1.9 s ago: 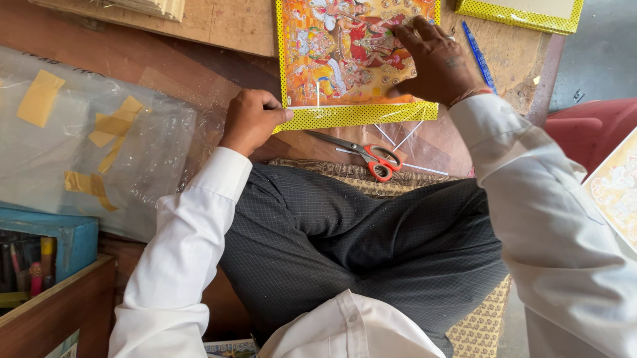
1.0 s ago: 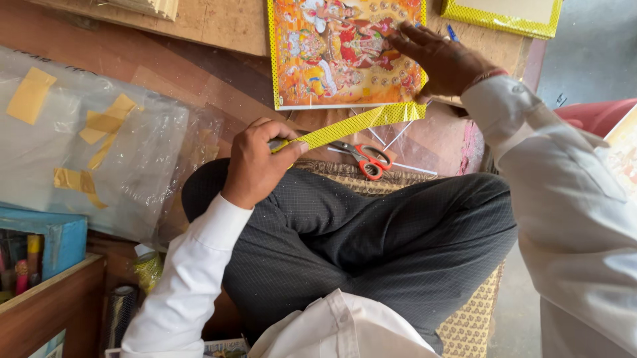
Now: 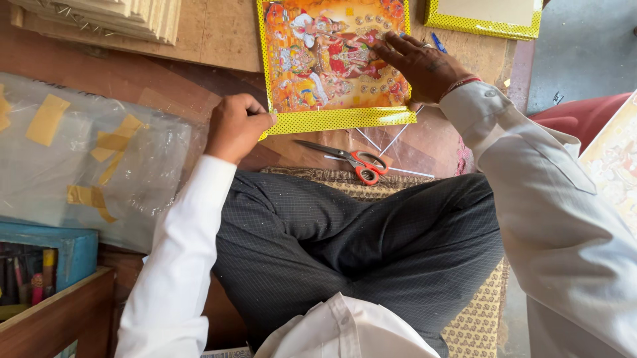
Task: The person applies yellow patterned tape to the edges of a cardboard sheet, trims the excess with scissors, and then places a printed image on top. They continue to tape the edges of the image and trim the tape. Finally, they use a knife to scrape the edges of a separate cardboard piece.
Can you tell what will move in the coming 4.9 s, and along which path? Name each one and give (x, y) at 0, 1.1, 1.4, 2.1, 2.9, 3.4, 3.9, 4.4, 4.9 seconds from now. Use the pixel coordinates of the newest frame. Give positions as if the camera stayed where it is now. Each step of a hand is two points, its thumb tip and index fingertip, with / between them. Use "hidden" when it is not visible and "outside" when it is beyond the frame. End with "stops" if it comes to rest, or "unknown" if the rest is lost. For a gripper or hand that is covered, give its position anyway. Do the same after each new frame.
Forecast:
yellow patterned tape roll: (262, 133) hidden hidden (261, 137) hidden hidden hidden hidden (274, 124)
left hand: (275, 115)/(263, 118) (280, 122)/(272, 123) (278, 120)/(271, 120) (275, 118)/(268, 120) (277, 119)/(271, 121) (277, 119)/(269, 121) (278, 117)/(272, 119) (281, 115)/(274, 115) (288, 107)/(284, 111)
right hand: (410, 109)/(374, 44) (414, 108)/(378, 45) (413, 110)/(378, 45) (413, 109)/(377, 45) (413, 110)/(377, 44) (413, 109)/(377, 45) (340, 127)/(331, 86) (354, 158)/(387, 100) (359, 165)/(368, 146)

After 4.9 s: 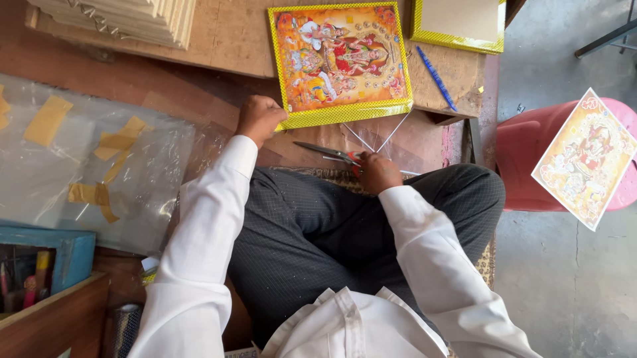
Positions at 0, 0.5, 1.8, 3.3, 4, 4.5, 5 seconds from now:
yellow-edged deity picture board: (340, 62) (340, 62) (340, 62) (365, 80) (355, 114) (350, 121) (345, 135)
yellow patterned tape roll: (276, 126) (287, 134) (282, 128) (230, 51) stops
orange-handled scissors: (346, 158) (340, 183) (317, 175) (334, 155) stops
left hand: (288, 112)/(284, 116) (303, 112)/(296, 117) (290, 109)/(288, 115) (321, 150)/(317, 139) (307, 88)/(296, 69) (301, 79)/(300, 81) (303, 83)/(300, 100)
right hand: (354, 167)/(361, 150) (339, 184)/(340, 189) (313, 180)/(309, 172) (376, 118)/(372, 107) (367, 96)/(354, 86) (354, 89)/(360, 86) (355, 91)/(367, 98)

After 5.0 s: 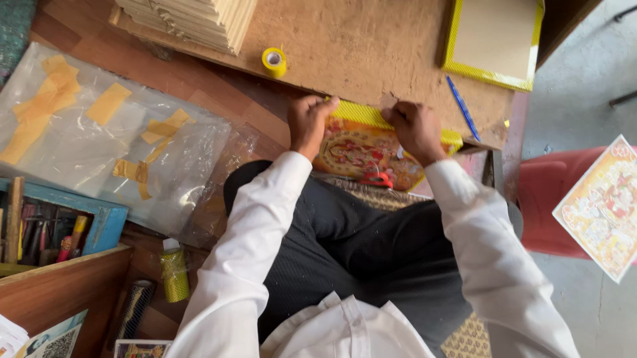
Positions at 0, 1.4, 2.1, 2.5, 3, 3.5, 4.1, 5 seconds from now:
yellow-edged deity picture board: (368, 147) (370, 135) (364, 131) (388, 127) (385, 153) (391, 146) (386, 142) (342, 121)
left hand: (335, 97)/(330, 112) (331, 98)/(326, 111) (318, 94)/(325, 96) (355, 123)/(362, 94) (350, 145)/(348, 131) (359, 142)/(355, 124) (407, 136)/(391, 136) (397, 138)/(410, 131)
right hand: (383, 110)/(393, 118) (387, 106)/(391, 107) (368, 123)/(366, 115) (398, 130)/(421, 99) (426, 179)/(432, 160) (442, 147)/(438, 150) (441, 139)/(434, 142) (450, 123)/(436, 125)

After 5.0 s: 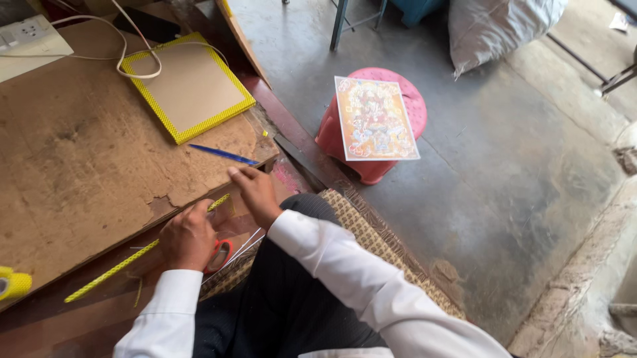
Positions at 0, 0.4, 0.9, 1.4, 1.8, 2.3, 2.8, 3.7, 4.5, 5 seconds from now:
yellow-edged deity picture board: (144, 253) (150, 245) (158, 240) (146, 255) (147, 245) (176, 262) (194, 251) (195, 279) (204, 271) (201, 274)
left hand: (203, 218)/(208, 204) (213, 199)/(210, 190) (118, 245)/(113, 235) (72, 270)/(58, 264) (7, 242)/outside (41, 244)/(9, 236) (90, 308)/(114, 286) (96, 321)/(116, 285) (72, 292)/(46, 281) (46, 286)/(56, 277)
right hand: (227, 171)/(227, 176) (215, 177)/(202, 187) (209, 179)/(209, 182) (210, 179)/(204, 184) (219, 177)/(209, 174) (243, 161)/(244, 176) (242, 154)/(236, 165) (231, 241)/(250, 196) (253, 209)/(241, 203) (250, 211)/(237, 205)

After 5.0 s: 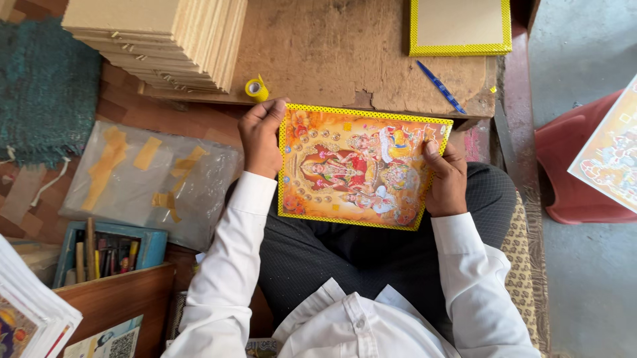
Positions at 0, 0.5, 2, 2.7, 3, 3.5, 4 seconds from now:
yellow-edged deity picture board: (358, 166) (362, 159) (366, 141) (395, 107) (450, 60) outside outside
left hand: (279, 101)/(285, 100) (300, 85)/(291, 84) (290, 107)/(293, 110) (332, 108)/(308, 86) (399, 102)/(396, 80) (415, 31)/(412, 13) (416, 35)/(414, 15)
right hand: (430, 146)/(422, 135) (432, 142)/(427, 136) (447, 137)/(432, 129) (470, 128)/(459, 116) (494, 94)/(489, 89) (485, 63)/(501, 49) (485, 61)/(507, 41)

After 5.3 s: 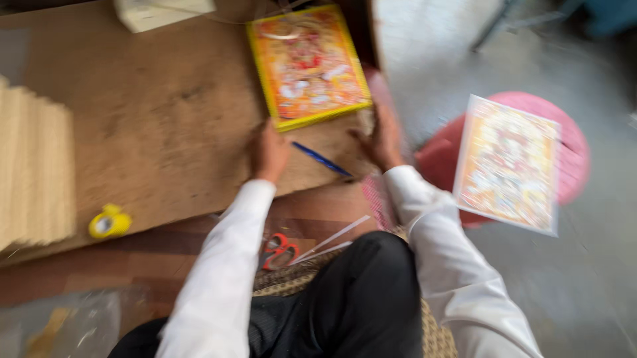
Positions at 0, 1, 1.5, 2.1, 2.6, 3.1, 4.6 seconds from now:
white-bordered deity print: (509, 164) (514, 148) (418, 60) (516, 148) (529, 128) (437, 90) (363, 119)
left hand: (289, 139)/(274, 117) (255, 241)/(260, 223) (400, 114)/(389, 119) (481, 139)/(480, 136) (477, 141)/(476, 136) (271, 102)/(228, 66) outside
right hand: (350, 130)/(367, 101) (539, 164)/(537, 164) (412, 177)/(418, 186) (476, 177)/(473, 169) (461, 178)/(455, 168) (456, 153)/(459, 156) (404, 151)/(398, 148)

